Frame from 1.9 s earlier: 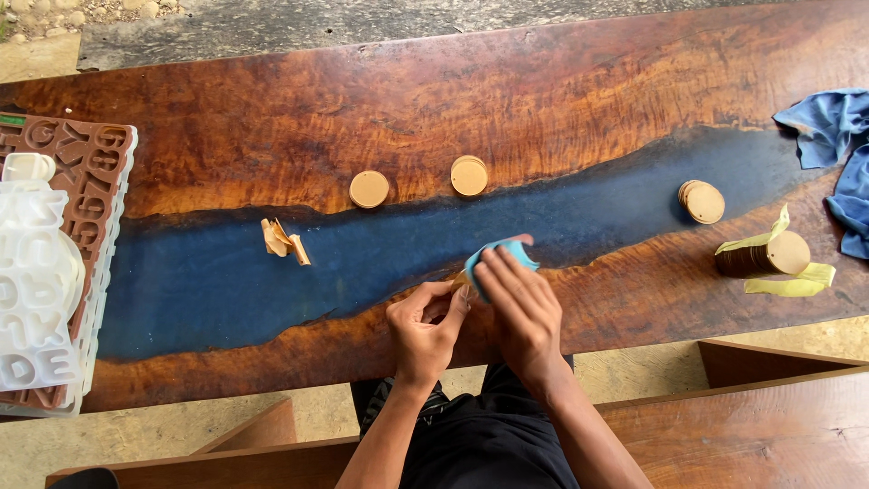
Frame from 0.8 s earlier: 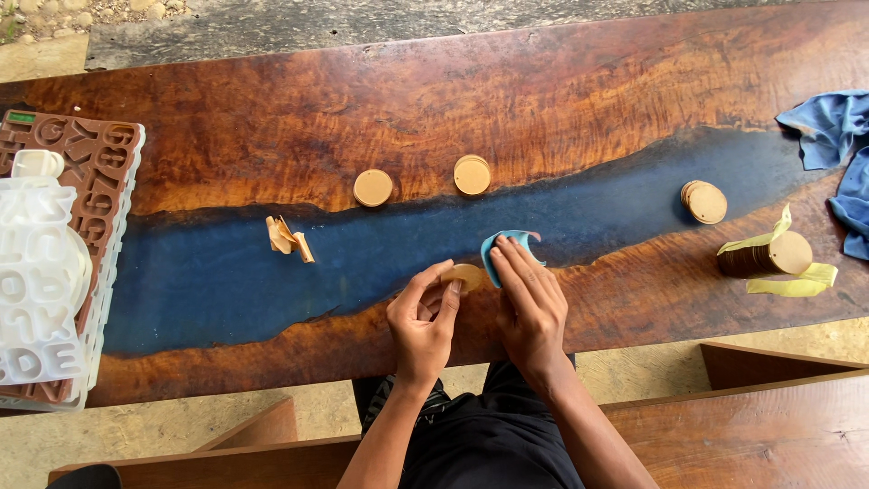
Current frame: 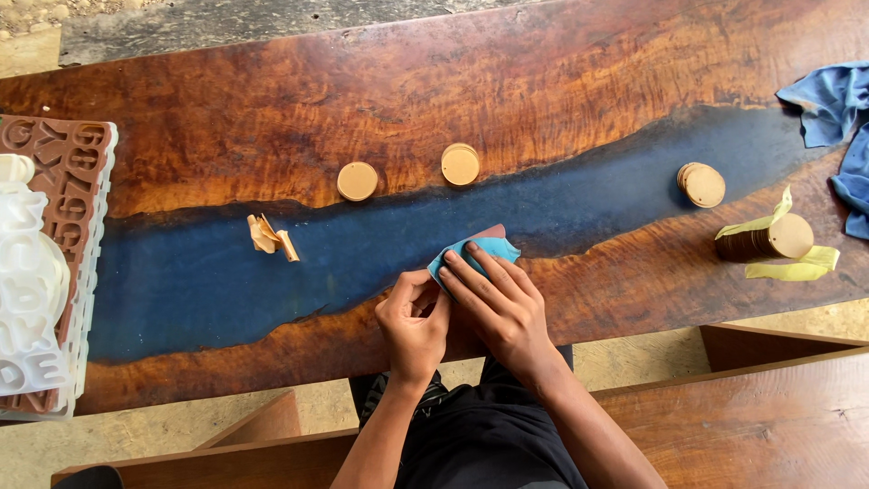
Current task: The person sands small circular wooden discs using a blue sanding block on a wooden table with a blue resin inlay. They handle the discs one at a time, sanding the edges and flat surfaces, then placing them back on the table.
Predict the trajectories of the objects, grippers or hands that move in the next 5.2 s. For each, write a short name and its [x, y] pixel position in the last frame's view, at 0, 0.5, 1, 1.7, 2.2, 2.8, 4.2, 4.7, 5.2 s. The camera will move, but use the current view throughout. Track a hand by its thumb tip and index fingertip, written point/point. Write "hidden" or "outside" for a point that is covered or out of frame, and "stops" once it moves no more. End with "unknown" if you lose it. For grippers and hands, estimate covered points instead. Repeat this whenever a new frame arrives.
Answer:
blue folded sandpaper: [474, 254] [479, 252] [470, 257] [489, 242] [490, 242] [493, 245] [482, 253] [491, 247] [494, 241]
left hand: [445, 282]/[442, 275] [450, 280]/[445, 269] [450, 281]/[441, 277] [449, 284]/[439, 290] [446, 283]/[434, 294] [436, 278]/[414, 278] [446, 273]/[443, 256] [457, 285]/[446, 287] [448, 283]/[440, 277]
right hand: [463, 292]/[439, 274] [464, 286]/[445, 267] [462, 297]/[436, 281] [485, 267]/[461, 246] [481, 267]/[462, 248] [489, 266]/[468, 249] [479, 285]/[456, 267] [484, 274]/[466, 252] [493, 263]/[472, 244]

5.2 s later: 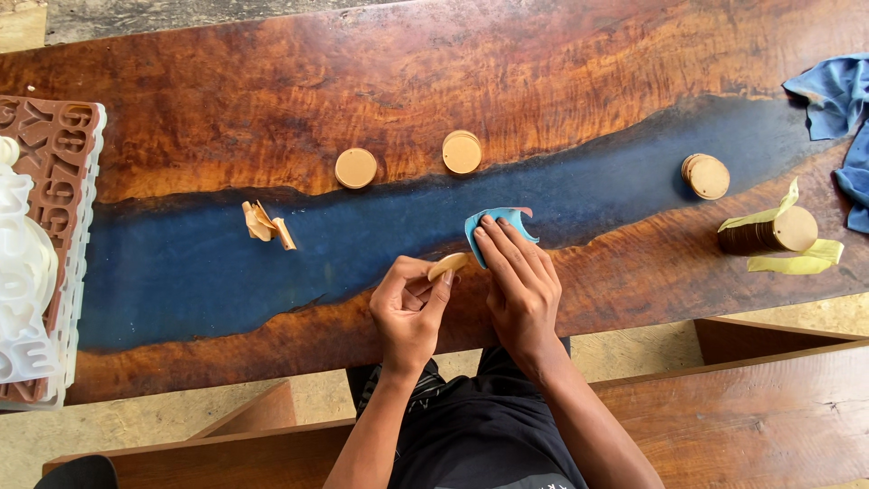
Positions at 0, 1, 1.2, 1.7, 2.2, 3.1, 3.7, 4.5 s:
blue folded sandpaper: [497, 231] [467, 251] [489, 233] [488, 237] [505, 229] [470, 243] [496, 229] [494, 249]
left hand: [448, 273]/[441, 268] [445, 273]/[435, 288] [452, 273]/[442, 286] [453, 272]/[443, 287] [438, 268]/[413, 234] [445, 269]/[432, 289] [448, 269]/[433, 281] [448, 265]/[448, 247]
right hand: [495, 254]/[475, 234] [456, 287]/[437, 272] [485, 262]/[463, 242] [484, 264]/[462, 243] [503, 252]/[482, 228] [459, 276]/[440, 258] [495, 253]/[472, 230] [489, 264]/[482, 258]

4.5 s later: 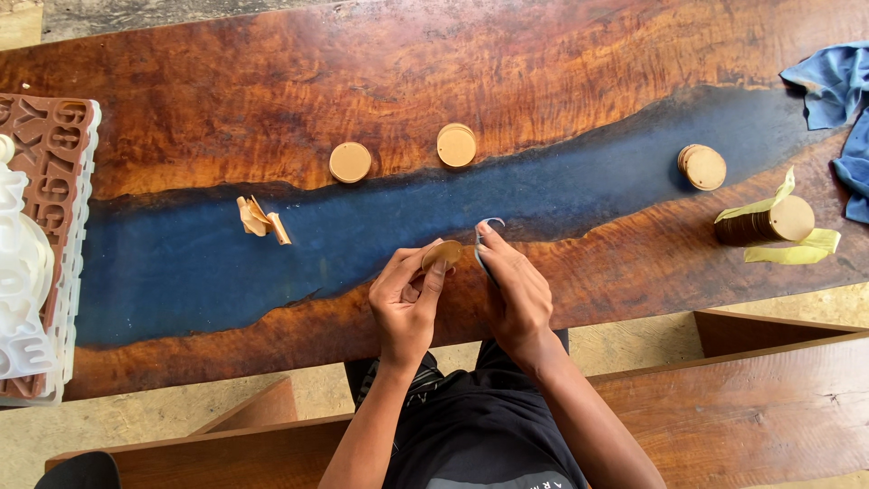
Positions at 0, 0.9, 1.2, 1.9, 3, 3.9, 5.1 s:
blue folded sandpaper: [487, 243] [485, 221] [490, 222] [488, 220] [489, 231] [492, 224] [472, 236]
round wooden disc: [441, 255] [445, 260] [443, 262] [446, 263] [436, 260] [424, 262] [423, 266]
left hand: [443, 259]/[442, 242] [446, 266]/[441, 265] [448, 268]/[437, 264] [453, 268]/[439, 286] [437, 265]/[426, 249] [423, 258]/[408, 257] [421, 262]/[400, 282]
right hand: [483, 258]/[476, 252] [479, 250]/[455, 226] [486, 250]/[465, 225] [483, 248]/[460, 224] [478, 263]/[459, 242] [481, 254]/[463, 228] [451, 275]/[431, 253]

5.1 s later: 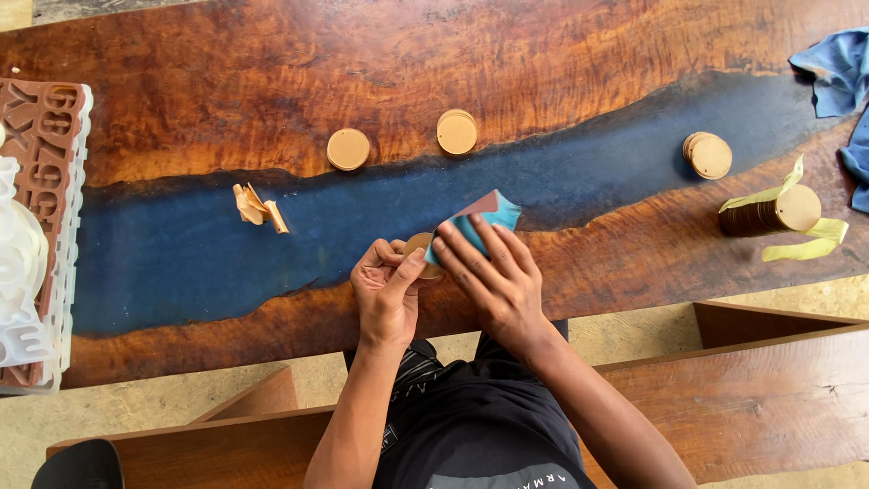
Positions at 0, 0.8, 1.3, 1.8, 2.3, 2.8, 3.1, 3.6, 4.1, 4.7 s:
blue folded sandpaper: [474, 224] [495, 216] [464, 218] [459, 214] [469, 214] [468, 213] [467, 215] [452, 219] [459, 216] [468, 212]
round wooden disc: [424, 255] [437, 254] [432, 242] [429, 239] [428, 239] [418, 235] [412, 231] [410, 230] [428, 236] [434, 241]
left hand: [421, 252]/[400, 271] [431, 254]/[417, 263] [392, 239]/[428, 214] [384, 237]/[432, 212] [375, 239]/[423, 211] [383, 238]/[411, 208] [385, 241]/[403, 208] [381, 240]/[403, 206] [381, 239]/[422, 208] [393, 240]/[435, 210]
right hand: [452, 265]/[432, 242] [469, 254]/[457, 225] [453, 259]/[420, 230] [455, 257]/[416, 232] [460, 254]/[422, 228] [460, 254]/[422, 226] [460, 251]/[424, 225] [450, 261]/[410, 244] [453, 254]/[417, 228] [455, 248]/[425, 225]

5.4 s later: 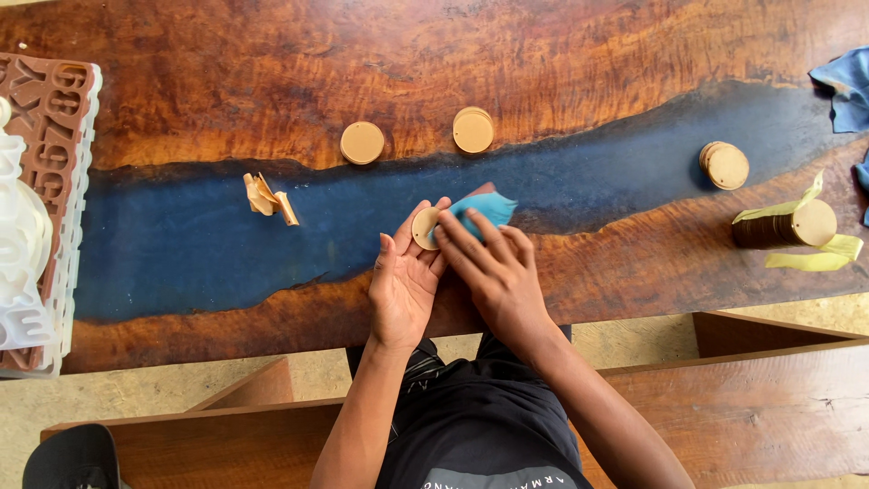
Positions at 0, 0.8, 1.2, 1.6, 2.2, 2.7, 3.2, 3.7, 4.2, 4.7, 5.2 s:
blue folded sandpaper: [475, 215] [523, 205] [534, 202] [535, 203] [526, 201] [526, 202] [526, 203] [534, 199] [539, 197] [538, 200] [534, 209]
round wooden disc: [430, 228] [448, 250] [441, 248] [389, 212] [354, 141] [358, 146] stops
round wooden disc: [472, 132] [472, 132] [472, 132] [472, 132] [472, 132] [472, 132] [472, 132] [472, 132] [467, 139] [461, 144] [472, 222]
left hand: [383, 234]/[425, 202] [465, 257]/[444, 210] [431, 244]/[442, 215] [383, 208]/[392, 184] [351, 127]/[347, 108] [383, 138]/[357, 104] [380, 146]/[376, 128] [459, 157]/[468, 125] [470, 159]/[469, 111] [451, 148]/[465, 137] [462, 218]/[474, 194]
right hand: [468, 254]/[436, 231] [508, 237]/[486, 205] [525, 233]/[502, 199] [527, 233]/[504, 200] [531, 247]/[499, 200] [528, 250]/[497, 204] [527, 244]/[499, 201] [536, 240]/[511, 198] [537, 241]/[514, 199] [533, 237]/[514, 200] [529, 239]/[520, 218]

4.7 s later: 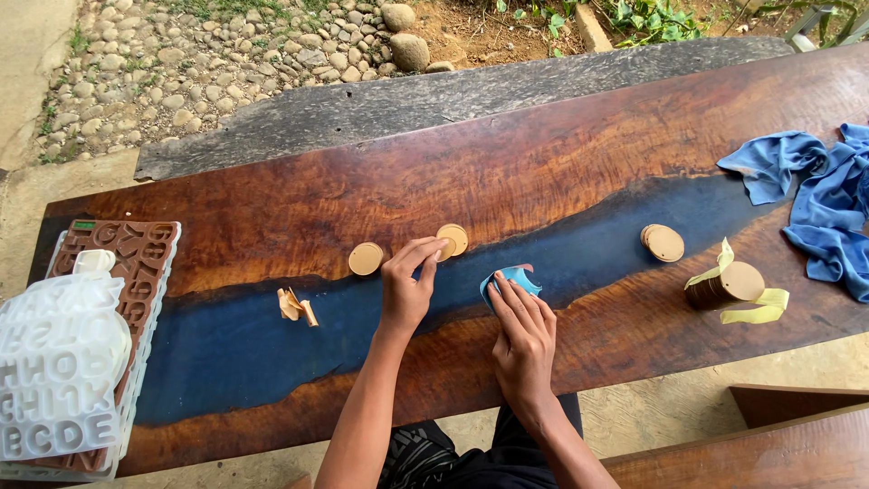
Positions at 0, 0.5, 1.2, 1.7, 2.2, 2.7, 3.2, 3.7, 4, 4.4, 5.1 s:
blue folded sandpaper: [509, 284] [504, 291] [499, 311] [483, 313] [475, 303] [478, 305] [467, 307] [481, 301] [464, 312] [481, 298] [456, 315]
round wooden disc: [443, 247] [457, 307] [466, 330] [461, 326] hidden hidden hidden [443, 329] [444, 329] [446, 329] hidden
left hand: [436, 251]/[447, 241] [450, 304]/[457, 284] [462, 332]/[467, 307] [454, 331]/[460, 306] [446, 331]/[453, 318] [451, 331]/[458, 316] [447, 335]/[454, 324] [439, 333]/[445, 321] [439, 336]/[445, 325] [445, 342]/[444, 327] [442, 337]/[452, 332]
right hand: [512, 315]/[489, 285] [506, 316]/[492, 299] [489, 321]/[490, 314] [480, 328]/[470, 320] [467, 338]/[448, 326] [461, 340]/[449, 321] [456, 345]/[439, 328] [476, 330]/[456, 315] [457, 354]/[436, 339] [485, 329]/[464, 309] [447, 357]/[429, 342]

